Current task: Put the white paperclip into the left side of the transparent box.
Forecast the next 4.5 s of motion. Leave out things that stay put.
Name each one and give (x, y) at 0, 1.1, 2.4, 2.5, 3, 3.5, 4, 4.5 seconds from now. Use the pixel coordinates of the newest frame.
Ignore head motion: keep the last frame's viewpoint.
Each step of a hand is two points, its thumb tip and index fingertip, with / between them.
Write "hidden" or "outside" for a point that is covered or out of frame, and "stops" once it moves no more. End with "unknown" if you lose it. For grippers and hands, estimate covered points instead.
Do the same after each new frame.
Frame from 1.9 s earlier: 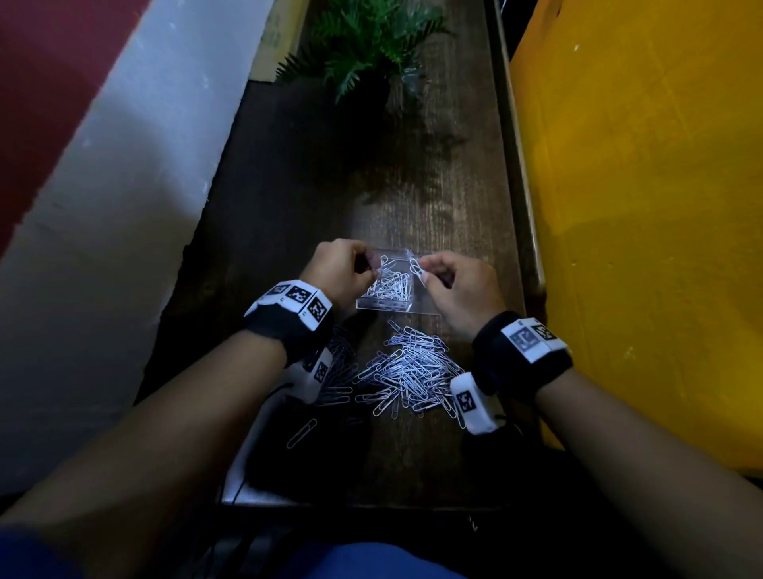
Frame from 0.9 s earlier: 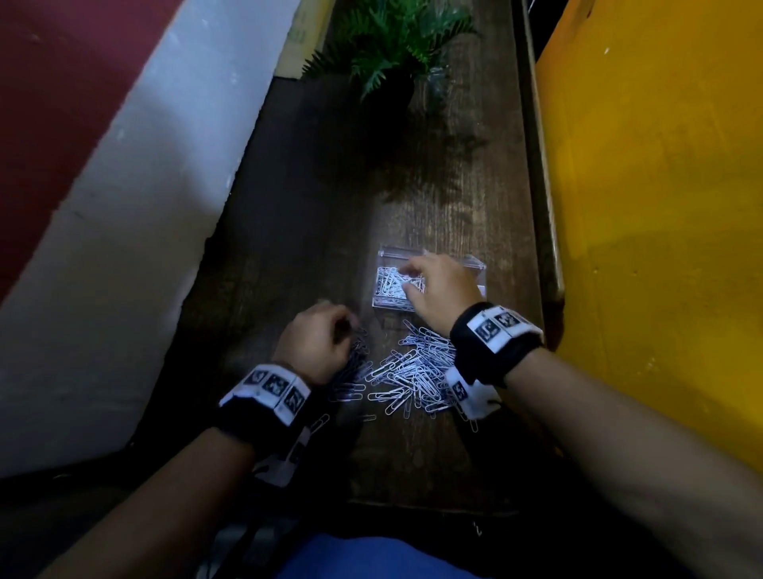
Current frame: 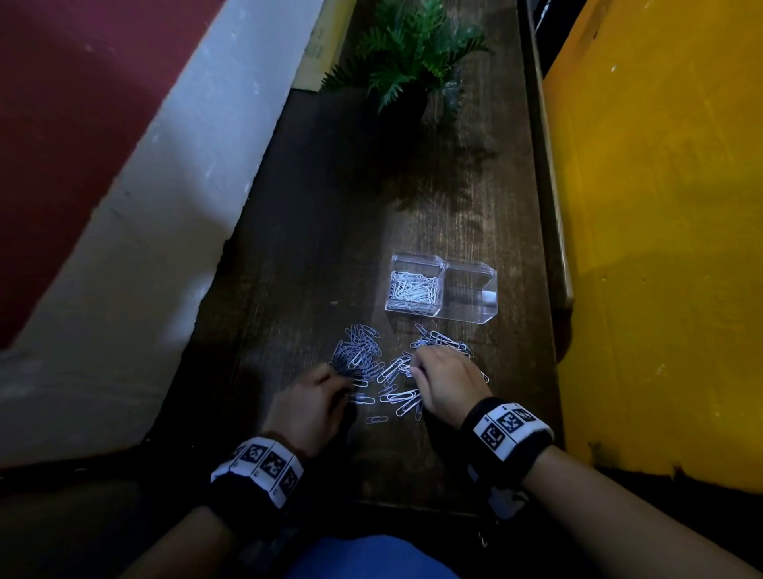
left hand: (348, 403)/(353, 389) (330, 395)/(333, 384) (415, 413)/(409, 396) (411, 407)/(404, 394) (409, 393)/(407, 381) (415, 277)/(424, 275) (393, 361)/(390, 354) (390, 363)/(386, 360)
right hand: (412, 369)/(415, 372) (404, 382)/(407, 385) (428, 278)/(423, 279) (421, 269)/(418, 271) (431, 284)/(423, 260) (480, 383)/(476, 367) (438, 406)/(443, 394) (432, 392)/(440, 402)

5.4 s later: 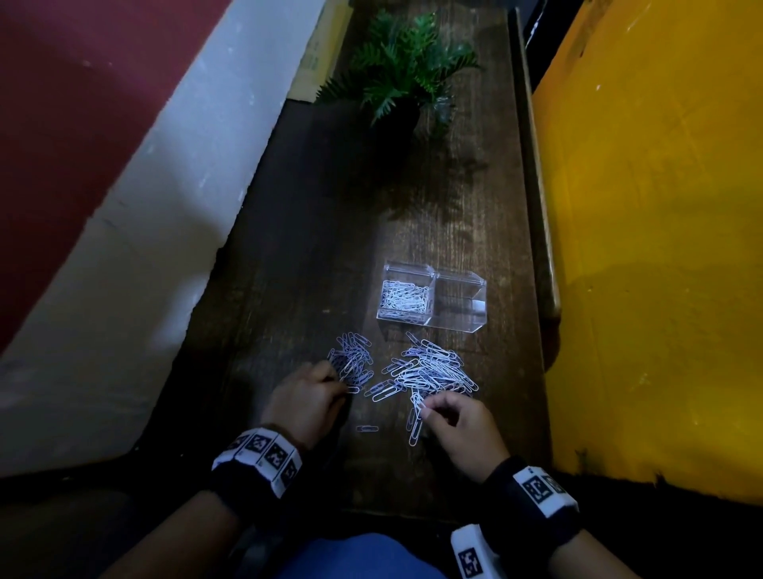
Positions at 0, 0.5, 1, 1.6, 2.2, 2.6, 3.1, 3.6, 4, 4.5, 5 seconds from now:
left hand: (346, 407)/(349, 397) (342, 432)/(346, 418) (356, 406)/(353, 387) (379, 324)/(386, 314) (412, 296)/(421, 288) (408, 388)/(430, 358) (389, 399)/(392, 387) (407, 374)/(403, 363) (393, 372)/(398, 370) (387, 366)/(384, 365) (393, 393)/(388, 386)
right hand: (421, 410)/(420, 412) (419, 409)/(417, 411) (425, 350)/(423, 355) (401, 297)/(400, 292) (460, 350)/(457, 341) (461, 382)/(458, 358) (442, 378)/(440, 368) (439, 374)/(440, 380) (440, 373)/(441, 376) (449, 368)/(447, 363) (413, 370)/(420, 370)

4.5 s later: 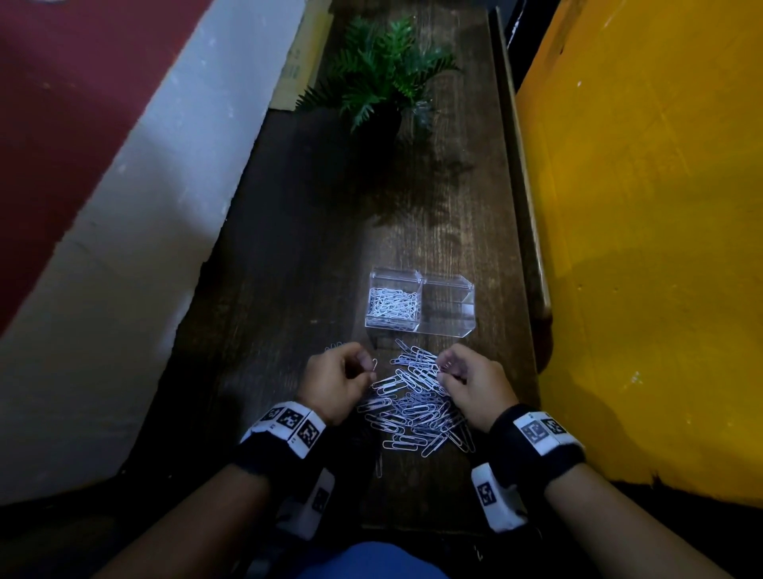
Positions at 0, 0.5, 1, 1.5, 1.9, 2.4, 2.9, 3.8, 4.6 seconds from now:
white paperclip: hidden hidden (424, 387) (419, 339) (394, 290) hidden hidden hidden hidden
left hand: (375, 376)/(371, 375) (383, 402)/(378, 396) (369, 362)/(368, 365) (386, 296)/(392, 276) (366, 317)/(374, 302) (390, 374)/(390, 364) (379, 367)/(377, 359) (392, 382)/(388, 372) (389, 310)/(393, 310)
right hand: (439, 375)/(436, 370) (402, 378)/(410, 378) (410, 381)/(414, 386) (420, 350)/(417, 332) (397, 295)/(395, 285) (430, 351)/(428, 347) (445, 361)/(442, 359) (438, 363)/(433, 353) (429, 358)/(430, 355)

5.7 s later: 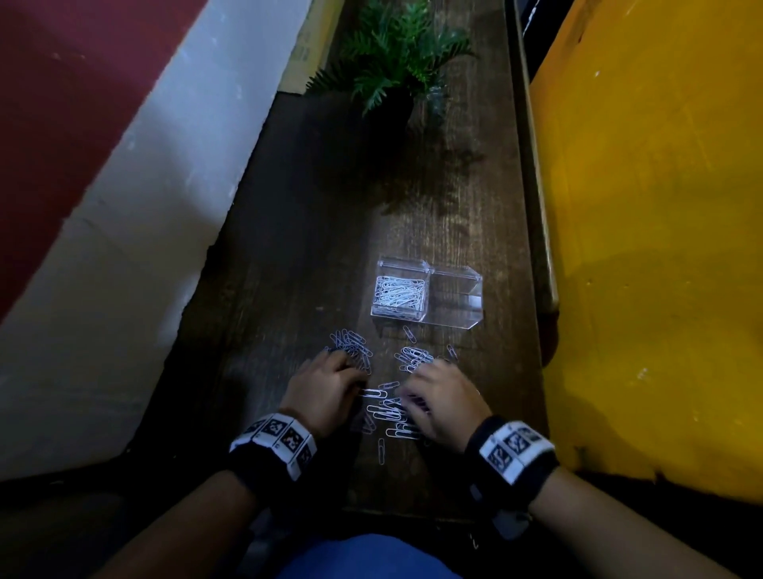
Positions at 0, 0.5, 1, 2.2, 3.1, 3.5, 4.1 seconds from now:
small bunch of white paperclips: hidden hidden hidden (389, 366) (398, 287) hidden hidden
white paperclip: (399, 433) (399, 433) (397, 436) (393, 445) (397, 440) (399, 358) hidden
left hand: (361, 395)/(367, 379) (369, 388)/(368, 376) (367, 410)/(373, 412) (367, 375)/(376, 373) (393, 298)/(405, 277) (343, 360)/(352, 345) (396, 453)/(419, 430)
right hand: (403, 401)/(401, 398) (407, 428)/(409, 415) (403, 438)/(412, 445) (405, 466)/(401, 453) (409, 429)/(399, 421) (405, 361)/(407, 365) (419, 302)/(408, 296)

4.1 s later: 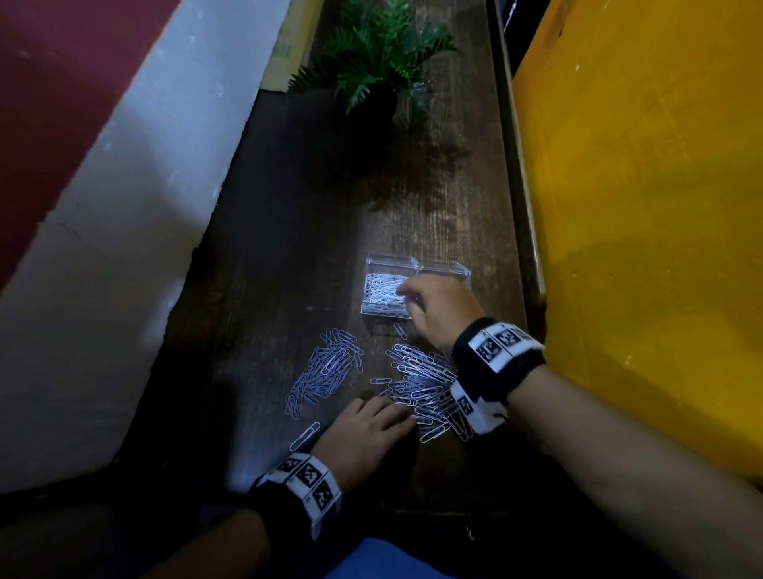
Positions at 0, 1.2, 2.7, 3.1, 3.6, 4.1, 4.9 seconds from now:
white paperclip: hidden (409, 421) (411, 332) hidden hidden hidden hidden
small bunch of white paperclips: hidden hidden (456, 351) (431, 304) hidden hidden hidden
left hand: (391, 452)/(413, 428) (398, 430)/(393, 415) (399, 328)/(389, 331) (390, 280)/(389, 280) (390, 363)/(392, 350) (384, 380)/(382, 372) (396, 372)/(398, 360)
right hand: (409, 300)/(399, 295) (465, 409)/(450, 398) (458, 358)/(460, 369) (433, 314)/(436, 319) (381, 288)/(387, 289) (447, 369)/(448, 368) (446, 373)/(449, 373)

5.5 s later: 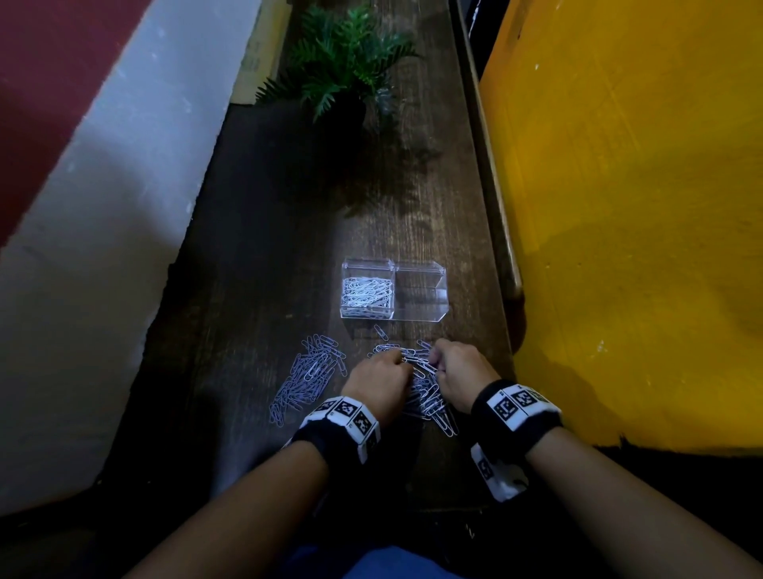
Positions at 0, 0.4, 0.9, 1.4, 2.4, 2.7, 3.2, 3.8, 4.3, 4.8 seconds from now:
white paperclip: hidden hidden (426, 360) (409, 325) hidden hidden hidden hidden hidden hidden
small bunch of white paperclips: hidden hidden hidden hidden (385, 341) (361, 330) (375, 337) (360, 328) (360, 335) (330, 275)
left hand: (411, 380)/(408, 372) (395, 361)/(395, 362) (372, 325)/(369, 319) (365, 296)/(372, 294) (380, 339)/(376, 339) (355, 339)/(353, 342) (373, 356)/(383, 343) (371, 346)/(372, 341) (352, 343)/(351, 345) (325, 289)/(322, 291)
right hand: (439, 372)/(429, 365) (439, 375)/(430, 368) (432, 369)/(417, 352) (416, 333)/(411, 325) (408, 364)/(412, 365) (406, 365)/(410, 367) (404, 350)/(383, 343) (404, 344)/(390, 344) (374, 344)/(375, 340) (365, 342)/(371, 345)

